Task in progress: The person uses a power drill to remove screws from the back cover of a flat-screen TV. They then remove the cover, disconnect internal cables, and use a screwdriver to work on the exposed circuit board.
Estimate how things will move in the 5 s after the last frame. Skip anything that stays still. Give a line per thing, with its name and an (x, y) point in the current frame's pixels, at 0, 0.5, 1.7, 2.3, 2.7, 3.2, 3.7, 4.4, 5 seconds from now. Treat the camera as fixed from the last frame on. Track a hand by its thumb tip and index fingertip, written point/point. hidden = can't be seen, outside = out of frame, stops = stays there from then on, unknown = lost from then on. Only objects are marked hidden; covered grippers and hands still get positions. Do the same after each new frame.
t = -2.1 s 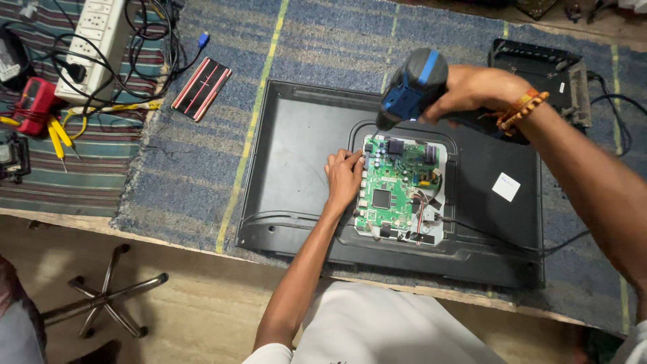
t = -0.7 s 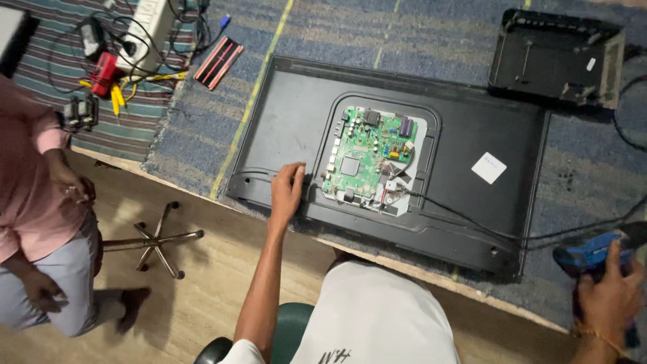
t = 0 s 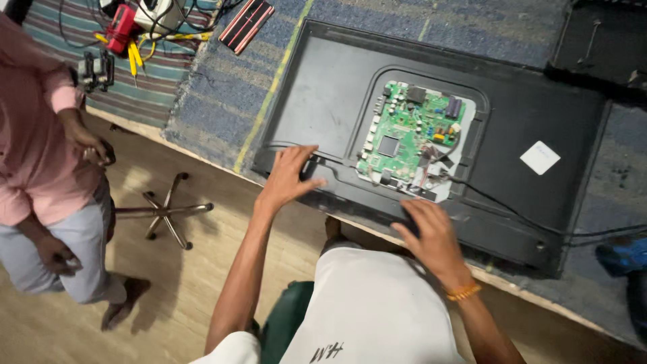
left hand: (323, 180)/(315, 147) (311, 196)/(316, 160) (303, 188)/(314, 167) (329, 199)/(329, 168) (368, 175)/(372, 171) (370, 175)/(372, 171) (354, 166)/(355, 160) (385, 183)/(386, 177) (403, 163)/(413, 146)
right hand: (393, 227)/(404, 200) (318, 197)/(324, 169) (323, 200)/(324, 174) (367, 182)/(381, 170) (377, 177)/(382, 176) (380, 174)/(382, 175) (420, 204)/(420, 204) (427, 158)/(429, 157) (420, 153)/(424, 152)

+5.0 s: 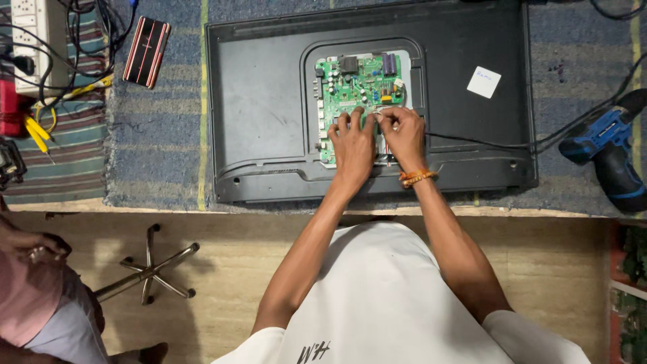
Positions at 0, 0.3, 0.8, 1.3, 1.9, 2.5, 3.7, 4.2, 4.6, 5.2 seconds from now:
red and black internal cable with white connector: (385, 141) (385, 140) hidden hidden hidden (395, 153) (389, 161) (383, 163) (385, 163) (394, 151)
strip of white tape: hidden hidden hidden hidden hidden (410, 154) (385, 157) (381, 158) (401, 169) (402, 151)
left hand: (367, 133)/(370, 113) (369, 135)/(375, 116) (321, 144)/(318, 135) (325, 147)/(322, 133) (324, 146)/(322, 134) (324, 140)/(316, 128) (322, 139)/(320, 135) stops
right hand: (379, 116)/(382, 114) (379, 116)/(380, 116) (373, 115)/(380, 118) (379, 113)/(382, 114) (378, 115)/(385, 118) (414, 155)/(414, 157) (391, 163)/(381, 157) (388, 161)/(380, 157) (392, 164)/(385, 160) (401, 161)/(399, 148)

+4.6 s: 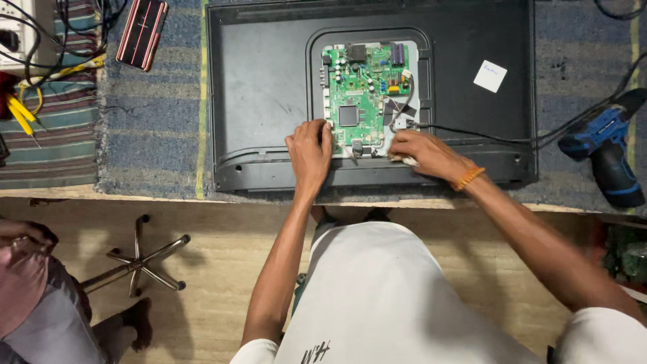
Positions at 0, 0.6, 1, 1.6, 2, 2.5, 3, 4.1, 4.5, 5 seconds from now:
red and black internal cable with white connector: (393, 155) (402, 143) (399, 147) (399, 142) (399, 142) (399, 142) (397, 140) (399, 124) (401, 122) (409, 127)
strip of white tape: (407, 161) (408, 143) (406, 144) (437, 159) (362, 227) hidden hidden hidden hidden hidden
right hand: (398, 156)/(391, 152) (408, 154)/(406, 140) (400, 155)/(401, 144) (434, 159)/(430, 152) (359, 225)/(356, 219) (326, 224)/(320, 219) (394, 136)/(389, 127) (369, 139)/(370, 136) (370, 137)/(369, 133) (366, 142)/(370, 136)

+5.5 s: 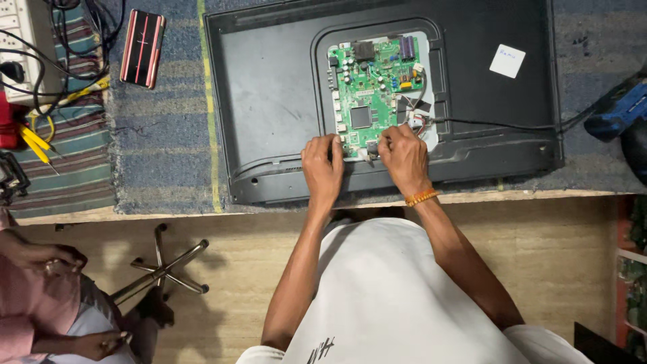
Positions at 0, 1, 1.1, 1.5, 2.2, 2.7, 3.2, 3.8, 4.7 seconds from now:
right hand: (383, 139)/(385, 136) (385, 137)/(390, 132) (386, 138)/(389, 134) (394, 133)/(396, 129) (388, 141)/(389, 136) (390, 136)/(393, 134) (387, 144)/(389, 130) (387, 139)/(386, 135) (401, 134)/(402, 130)

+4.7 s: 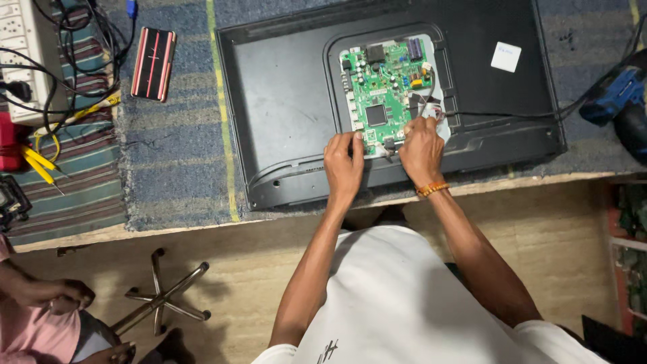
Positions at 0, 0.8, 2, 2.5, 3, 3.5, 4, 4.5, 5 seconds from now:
red and black internal cable with white connector: (433, 112) (438, 115) (426, 114) (420, 113) (412, 118) (411, 119) (411, 136) (412, 130) (409, 125)
left hand: (358, 135)/(358, 138) (360, 133)/(358, 135) (379, 138)/(377, 130) (386, 136)/(389, 134) (376, 138)/(382, 132) (374, 135)/(376, 132) (386, 138)/(386, 128) (393, 138)/(390, 131) (395, 136)/(393, 130)
right hand: (410, 133)/(411, 129) (395, 148)/(408, 138) (410, 133)/(411, 132) (400, 138)/(403, 131) (394, 142)/(395, 137) (394, 148)/(393, 143) (415, 137)/(417, 132) stops

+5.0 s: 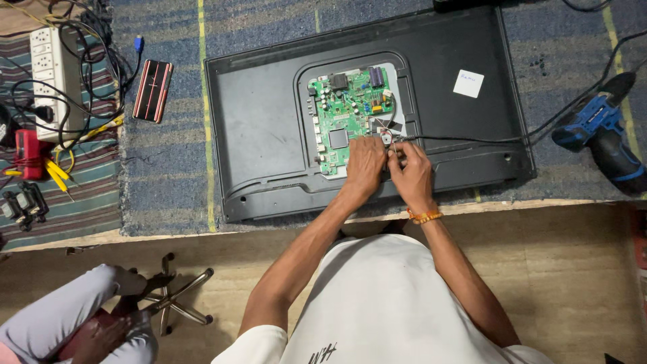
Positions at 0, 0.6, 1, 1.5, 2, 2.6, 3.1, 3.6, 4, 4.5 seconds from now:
left hand: (378, 155)/(376, 149) (371, 159)/(369, 151) (371, 156)/(372, 152) (374, 159)/(371, 153) (372, 166)/(366, 162) (364, 164)/(361, 158) (369, 162)/(368, 153) (368, 163)/(371, 157) (359, 155)/(359, 149) (326, 248)/(329, 245)
right hand: (392, 153)/(394, 148) (385, 157)/(384, 147) (382, 152)/(380, 146) (381, 155)/(380, 151) (379, 156)/(377, 151) (374, 165)/(374, 159) (375, 160)/(374, 155) (377, 162)/(378, 156) (384, 158)/(385, 157) (383, 152)/(383, 152)

